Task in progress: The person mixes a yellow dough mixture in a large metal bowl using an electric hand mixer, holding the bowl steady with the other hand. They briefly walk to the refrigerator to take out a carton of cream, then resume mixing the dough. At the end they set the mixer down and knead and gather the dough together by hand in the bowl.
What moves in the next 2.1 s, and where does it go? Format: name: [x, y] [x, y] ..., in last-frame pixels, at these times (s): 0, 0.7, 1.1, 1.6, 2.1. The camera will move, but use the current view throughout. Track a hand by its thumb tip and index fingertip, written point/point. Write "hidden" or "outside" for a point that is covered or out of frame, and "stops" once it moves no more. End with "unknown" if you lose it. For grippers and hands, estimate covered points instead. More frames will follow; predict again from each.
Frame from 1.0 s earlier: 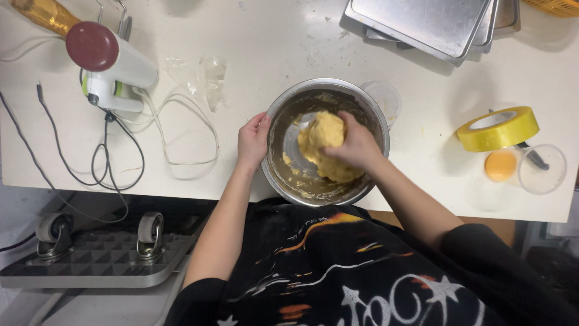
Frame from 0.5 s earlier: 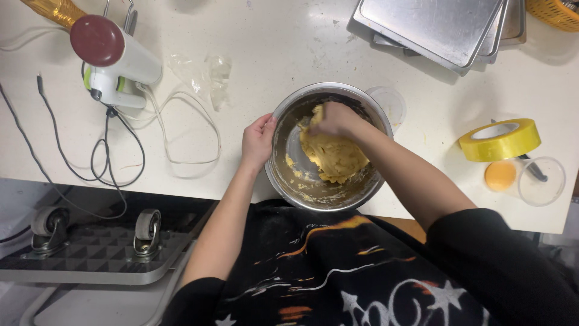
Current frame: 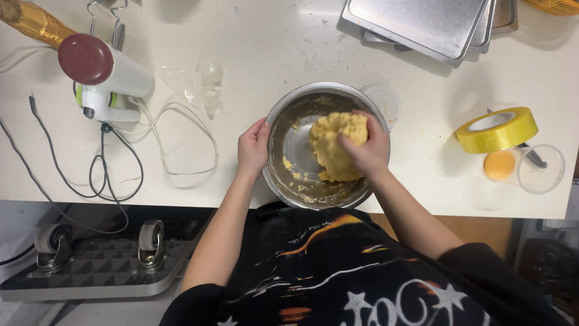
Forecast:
yellow dough: [338, 145] [315, 145] [326, 132] [312, 137] [305, 165]
left hand: [267, 124]/[268, 118] [255, 114]/[268, 112] [257, 112]/[271, 111] [259, 114]/[264, 110] [264, 133]/[268, 136]
right hand: [341, 136]/[353, 114] [284, 178]/[273, 162] [323, 137]/[320, 88] [285, 152]/[301, 96] [303, 182]/[282, 142]

